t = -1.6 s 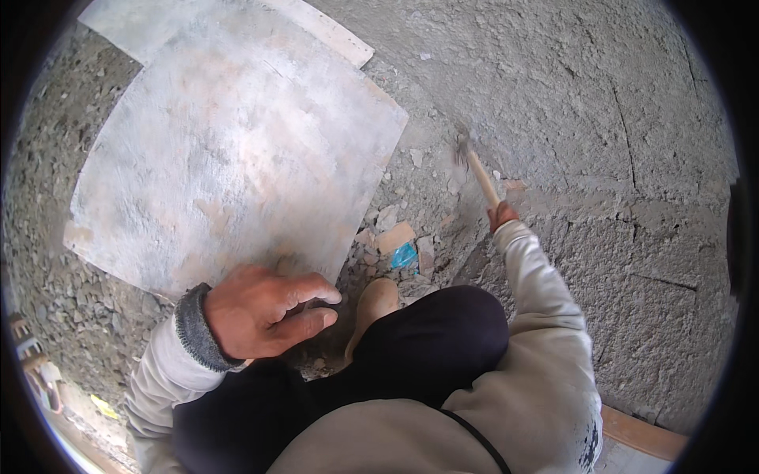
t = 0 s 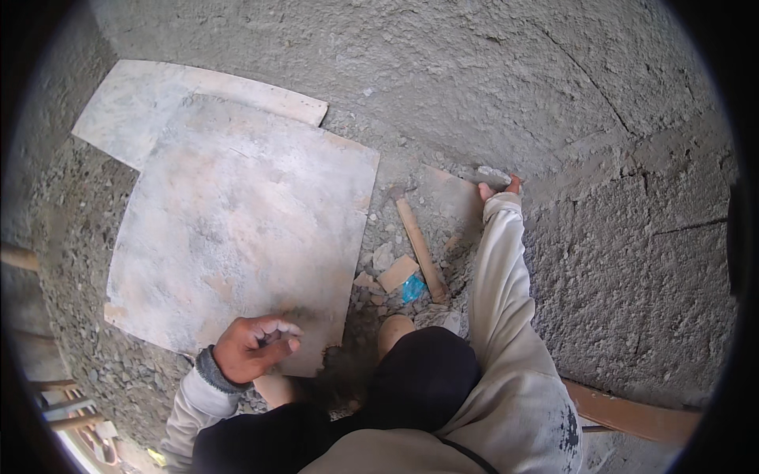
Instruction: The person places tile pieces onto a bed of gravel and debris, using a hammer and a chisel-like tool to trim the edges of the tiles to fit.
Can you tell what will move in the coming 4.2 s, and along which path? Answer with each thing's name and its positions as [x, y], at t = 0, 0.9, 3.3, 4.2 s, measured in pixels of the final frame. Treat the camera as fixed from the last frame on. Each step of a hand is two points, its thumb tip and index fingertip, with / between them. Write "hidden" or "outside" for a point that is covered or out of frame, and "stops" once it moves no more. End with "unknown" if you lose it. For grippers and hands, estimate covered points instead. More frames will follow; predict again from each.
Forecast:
grey concrete chunk: [493, 177] [487, 198] hidden hidden
left hand: [295, 344]/[296, 338] [298, 338]/[297, 332] [271, 348]/[270, 339] [289, 343]/[290, 336]
right hand: [514, 173]/[498, 179] [486, 200]/[490, 200] [38, 344]/[30, 292] [434, 192]/[437, 188]

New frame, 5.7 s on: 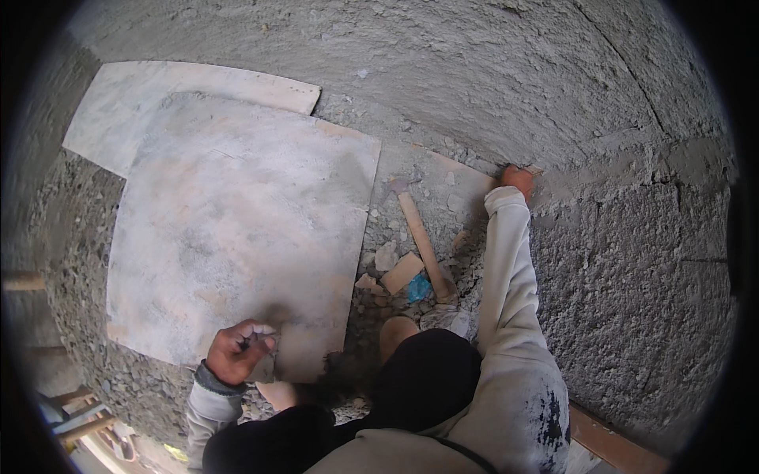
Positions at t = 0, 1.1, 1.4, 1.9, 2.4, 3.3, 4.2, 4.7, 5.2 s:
claw hammer with wooden handle: [420, 237] [517, 240] [518, 227] [511, 172] [513, 217] [507, 233] [496, 189] [490, 180] [536, 185]
left hand: [272, 343]/[271, 337] [282, 348]/[282, 341] [277, 345]/[279, 338] [272, 345]/[274, 340] [281, 344]/[283, 340] [273, 347]/[275, 339] [280, 338]/[282, 332] [296, 340]/[297, 331] [299, 345]/[298, 335]
right hand: [511, 168]/[516, 175] [493, 243]/[493, 239] [493, 219]/[499, 222] [490, 158]/[495, 169] [499, 201]/[509, 207] [489, 222]/[488, 225] [488, 170]/[479, 171] [503, 186]/[518, 172] [546, 190]/[555, 168]

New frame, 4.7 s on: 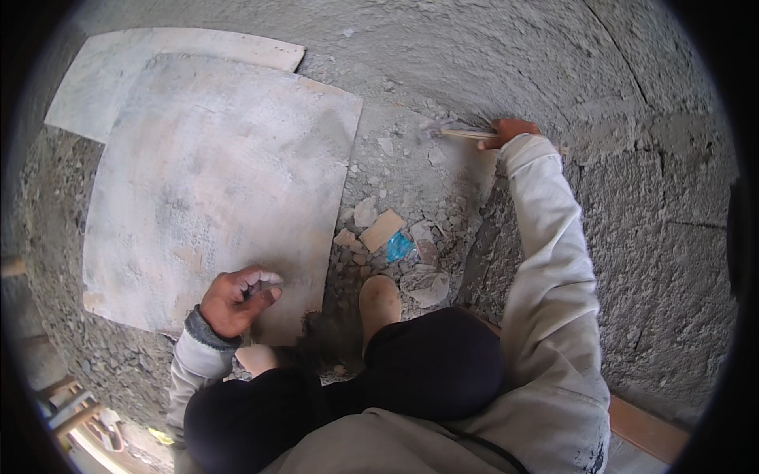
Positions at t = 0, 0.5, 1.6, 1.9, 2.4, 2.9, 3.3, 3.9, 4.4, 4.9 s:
claw hammer with wooden handle: [472, 134] [517, 145] [456, 194] [456, 194] [453, 168] [456, 190] [409, 186] [478, 237] [476, 269] [526, 257]
small flat pinkish-brown tile piece: [423, 241] [423, 241] [425, 237] [445, 212] [383, 172] [380, 169] [378, 166] [485, 131] [530, 139] [536, 143]
left hand: [273, 293]/[274, 284] [276, 299]/[276, 289] [296, 311]/[294, 296] [382, 236]/[375, 207] [374, 191]/[364, 180] [382, 185]/[370, 184] [375, 181]/[362, 188] [474, 149]/[467, 139] [516, 141]/[517, 132] [522, 136]/[520, 130]
right hand: [485, 147]/[500, 136] [527, 156]/[537, 135] [423, 245]/[441, 233] [449, 199]/[458, 192] [426, 182]/[446, 160] [434, 219]/[426, 215] [406, 209]/[401, 218] [456, 239]/[455, 243] [453, 286]/[452, 284] [505, 268]/[500, 267]

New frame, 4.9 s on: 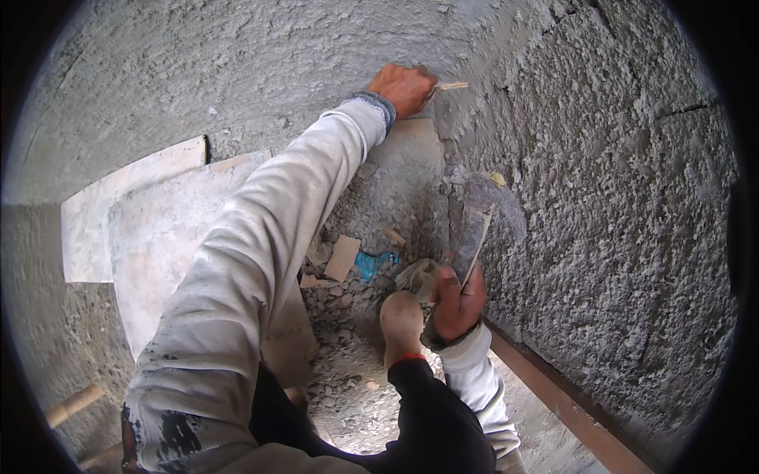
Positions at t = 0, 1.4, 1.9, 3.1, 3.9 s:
claw hammer with wooden handle: [471, 245] [456, 97] [456, 91] [434, 104] [430, 112]
small flat pinkish-brown tile piece: [448, 88] [423, 77] [422, 81] [420, 87] [411, 87]
left hand: [431, 90]/[426, 83] [421, 84]/[412, 80] [416, 88]/[411, 82] [409, 93]/[407, 86] [413, 101]/[403, 88]
right hand: [449, 268]/[448, 265] [452, 126]/[466, 131] [448, 123]/[465, 133] [437, 129]/[454, 141] [436, 135]/[452, 150]

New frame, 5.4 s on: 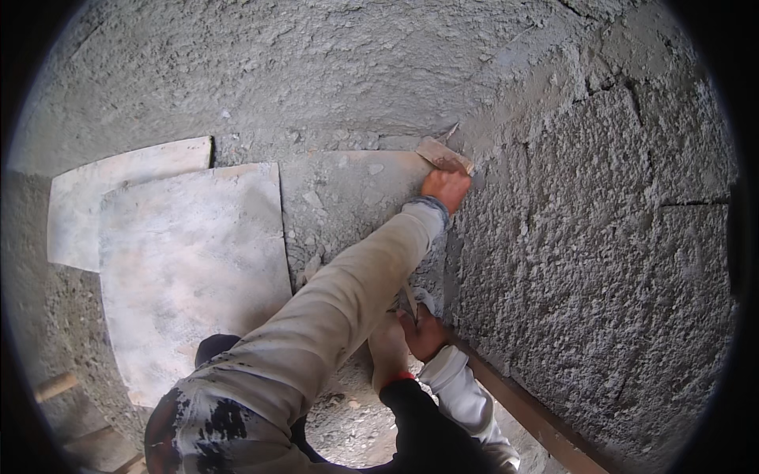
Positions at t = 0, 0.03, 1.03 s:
claw hammer with wooden handle: [410, 301] [411, 299] [387, 297]
small flat pinkish-brown tile piece: [442, 156] [441, 154] [272, 275]
left hand: [451, 174]/[450, 165] [450, 173]/[449, 164] [269, 279]/[271, 274]
right hand: [402, 316]/[414, 315] [402, 314]/[414, 313] [446, 120]/[458, 135]

